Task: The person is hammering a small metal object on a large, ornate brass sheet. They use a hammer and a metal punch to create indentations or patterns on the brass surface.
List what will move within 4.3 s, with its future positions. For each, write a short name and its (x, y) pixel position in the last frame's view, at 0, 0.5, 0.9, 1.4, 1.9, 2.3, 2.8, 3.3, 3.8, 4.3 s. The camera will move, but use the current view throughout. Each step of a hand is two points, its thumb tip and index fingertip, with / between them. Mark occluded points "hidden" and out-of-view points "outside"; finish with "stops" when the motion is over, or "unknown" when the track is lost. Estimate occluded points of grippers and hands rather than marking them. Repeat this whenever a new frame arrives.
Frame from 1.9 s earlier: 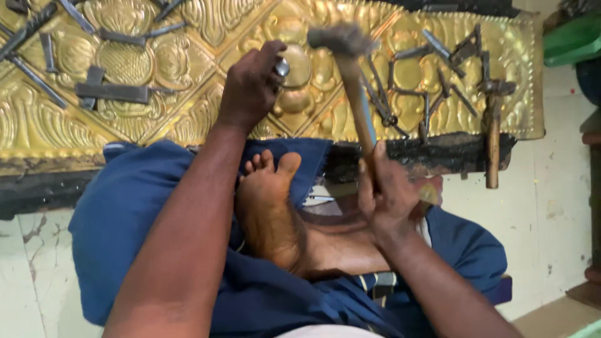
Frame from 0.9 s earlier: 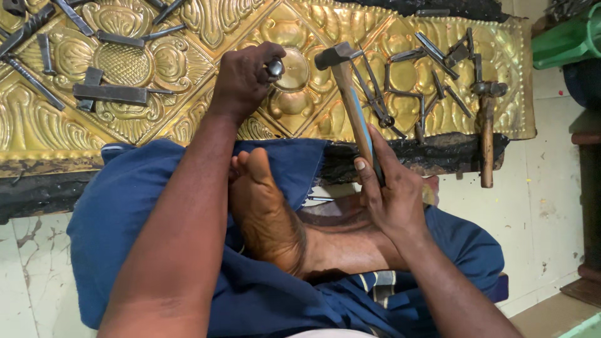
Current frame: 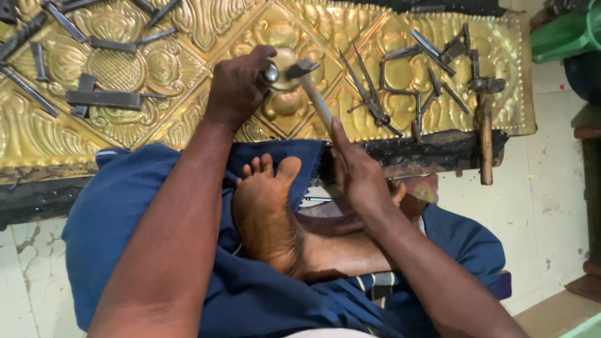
wooden-handled hammer with blue stripe: (321, 109) (425, 78) (372, 92) (391, 105) (323, 118) (327, 109) (359, 119) (393, 117) (357, 145) (356, 109)
round-headed steel punch: (270, 74) (273, 77) (274, 81) (272, 81) (275, 85) (277, 83) (273, 76) (251, 48) (275, 59) (279, 63)
left hand: (267, 70)/(274, 52) (269, 75)/(276, 55) (268, 77)/(275, 56) (266, 81)/(274, 58) (269, 83)/(274, 59) (271, 78)/(274, 52) (273, 84)/(274, 66) (261, 58)/(254, 39) (280, 74)/(283, 48) (276, 71)/(290, 49)
right hand: (340, 159)/(333, 130) (401, 151)/(433, 120) (371, 152)/(389, 120) (367, 166)/(388, 140) (349, 162)/(364, 133) (345, 156)/(355, 128) (364, 172)/(372, 141) (379, 166)/(392, 134) (359, 174)/(357, 150) (361, 156)/(372, 122)

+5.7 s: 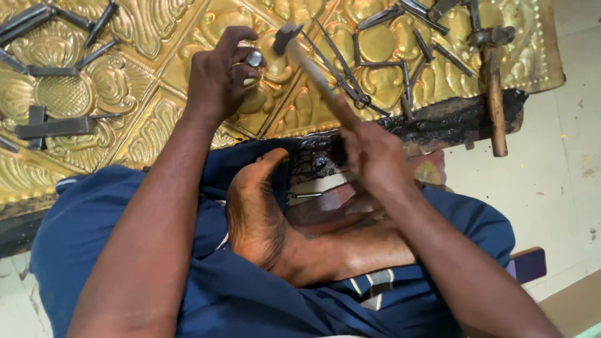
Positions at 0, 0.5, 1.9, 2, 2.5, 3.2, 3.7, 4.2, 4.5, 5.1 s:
wooden-handled hammer with blue stripe: (323, 86) (331, 85) (534, 96) (346, 83) (371, 77) (348, 69) (362, 77) (458, 46) (309, 109) (335, 92)
round-headed steel punch: (254, 59) (258, 60) (255, 61) (255, 60) (253, 62) (248, 53) (251, 64) (250, 66) (241, 67) (235, 67)
left hand: (247, 55)/(254, 32) (254, 56)/(252, 37) (242, 62)/(255, 38) (241, 62)/(254, 37) (242, 65)/(253, 39) (237, 61)/(247, 40) (240, 72)/(251, 46) (238, 70)/(250, 46) (238, 67)/(240, 44) (227, 66)/(239, 54)
right hand: (353, 129)/(349, 111) (356, 133)/(359, 99) (429, 140)/(421, 125) (382, 145)/(378, 125) (377, 134)/(397, 94) (354, 149)/(363, 109) (368, 141)/(386, 98) (414, 128)/(446, 90) (341, 156)/(343, 121) (351, 152)/(364, 110)

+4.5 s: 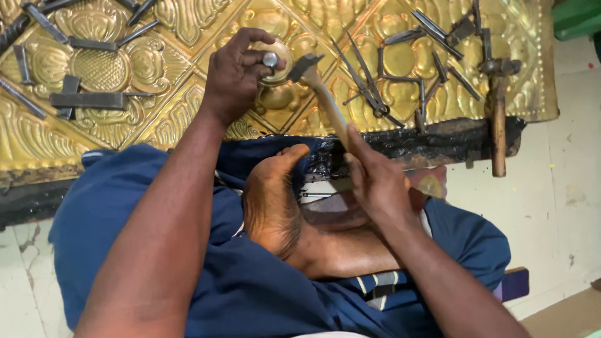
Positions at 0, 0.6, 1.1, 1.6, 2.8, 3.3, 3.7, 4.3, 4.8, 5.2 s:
wooden-handled hammer with blue stripe: (331, 109) (362, 94) (348, 85) (312, 102) (395, 92) (454, 113) (395, 85) (319, 101) (349, 100) (325, 110)
round-headed steel punch: (269, 60) (265, 59) (265, 67) (263, 68) (266, 65) (268, 72) (268, 68) (267, 72) (271, 75) (261, 71)
left hand: (266, 60)/(272, 37) (257, 57)/(270, 47) (266, 66)/(268, 50) (260, 61)/(265, 40) (258, 67)/(262, 41) (259, 70)/(265, 45) (264, 66)/(264, 43) (266, 68)/(262, 45) stops
right hand: (356, 157)/(362, 124) (370, 153)/(387, 114) (363, 143)/(374, 102) (354, 153)/(354, 115) (387, 148)/(418, 119) (372, 151)/(391, 122) (389, 149)/(428, 112) (346, 149)/(346, 114) (357, 153)/(365, 125) (350, 151)/(353, 131)

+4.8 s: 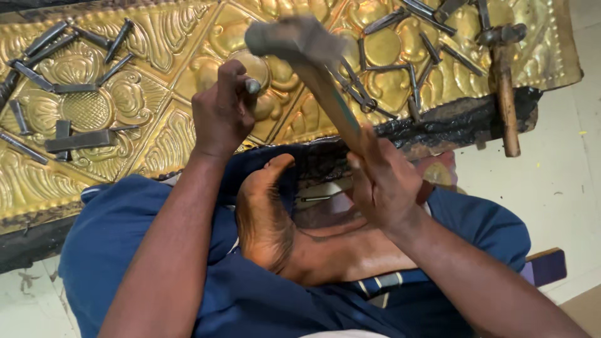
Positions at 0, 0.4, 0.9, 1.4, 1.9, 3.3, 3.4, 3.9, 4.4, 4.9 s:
wooden-handled hammer with blue stripe: (331, 101) (308, 115) (364, 96) (385, 101) (348, 104) (309, 62) (329, 51) (444, 32) (352, 71) (348, 67)
round-headed steel punch: (252, 86) (241, 83) (224, 57) (226, 56) (215, 11) (252, 31) (257, 33) (262, 32) (264, 25) (265, 25)
left hand: (248, 81)/(236, 64) (244, 82)/(236, 62) (236, 62)/(213, 38) (241, 65)/(234, 38) (229, 21)/outside (235, 38)/(250, 8) (238, 37)/(250, 8) (245, 32)/(256, 7) (251, 34)/(260, 10) (256, 32)/outside
right hand: (348, 153)/(348, 126) (342, 151)/(338, 132) (368, 145)/(382, 115) (359, 120)/(363, 110) (355, 144)/(360, 114) (348, 110)/(335, 78) (360, 118)/(358, 78) (393, 114)/(420, 68) (371, 123)/(402, 79) (354, 128)/(371, 91)

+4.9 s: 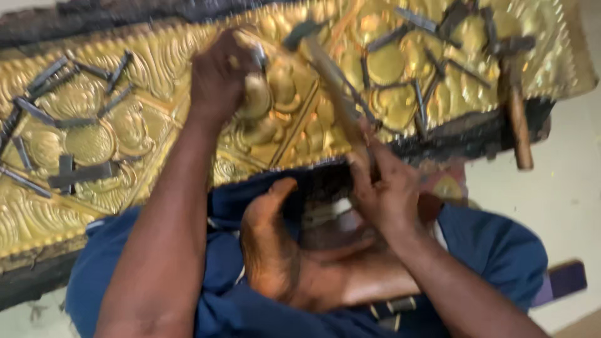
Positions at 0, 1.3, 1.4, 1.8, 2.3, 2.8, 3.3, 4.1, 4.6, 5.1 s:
wooden-handled hammer with blue stripe: (338, 96) (401, 78) (512, 73) (409, 71) (432, 73) (521, 89) (338, 117) (318, 128) (335, 95) (457, 98)
round-headed steel punch: (258, 60) (255, 73) (256, 71) (260, 74) (260, 77) (262, 78) (266, 87) (263, 89) (264, 86) (265, 94)
left hand: (251, 66)/(251, 34) (252, 78)/(257, 48) (252, 76)/(255, 47) (257, 79)/(255, 49) (258, 82)/(254, 54) (260, 85)/(255, 58) (260, 89)/(257, 66) (261, 93)/(256, 66) (261, 98)/(256, 72) (264, 103)/(257, 75)
right hand: (349, 155)/(363, 117) (400, 134)/(400, 116) (432, 129)/(417, 135) (411, 126)/(420, 87) (411, 141)/(427, 96) (439, 133)/(423, 135) (365, 157)/(369, 127) (362, 163)/(367, 136) (361, 161)/(365, 138) (388, 169)/(388, 150)

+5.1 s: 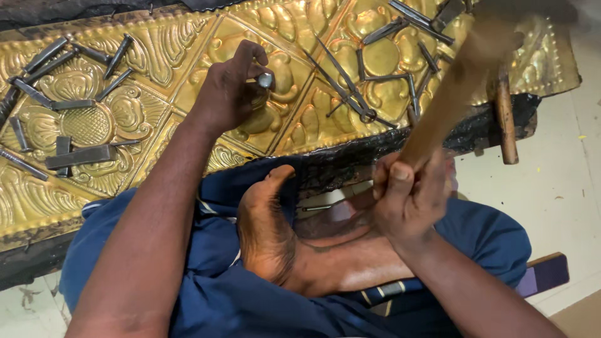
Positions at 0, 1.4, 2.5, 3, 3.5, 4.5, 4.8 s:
wooden-handled hammer with blue stripe: (453, 94) (324, 112) (370, 95) (350, 65) (374, 46) (345, 83) (389, 73)
round-headed steel punch: (265, 81) (264, 91) (235, 30) (260, 44) (266, 43) stops
left hand: (262, 90)/(258, 60) (266, 98)/(264, 66) (242, 39)/(240, 17) (251, 48)/(262, 30) (255, 52)/(262, 31) (263, 47)/(265, 16) (259, 56)/(270, 23)
right hand: (383, 161)/(384, 142) (348, 169)/(353, 142) (372, 156)/(383, 123) (370, 130)/(386, 82) (377, 122)/(389, 88) (353, 142)/(375, 102) (390, 133)/(415, 89)

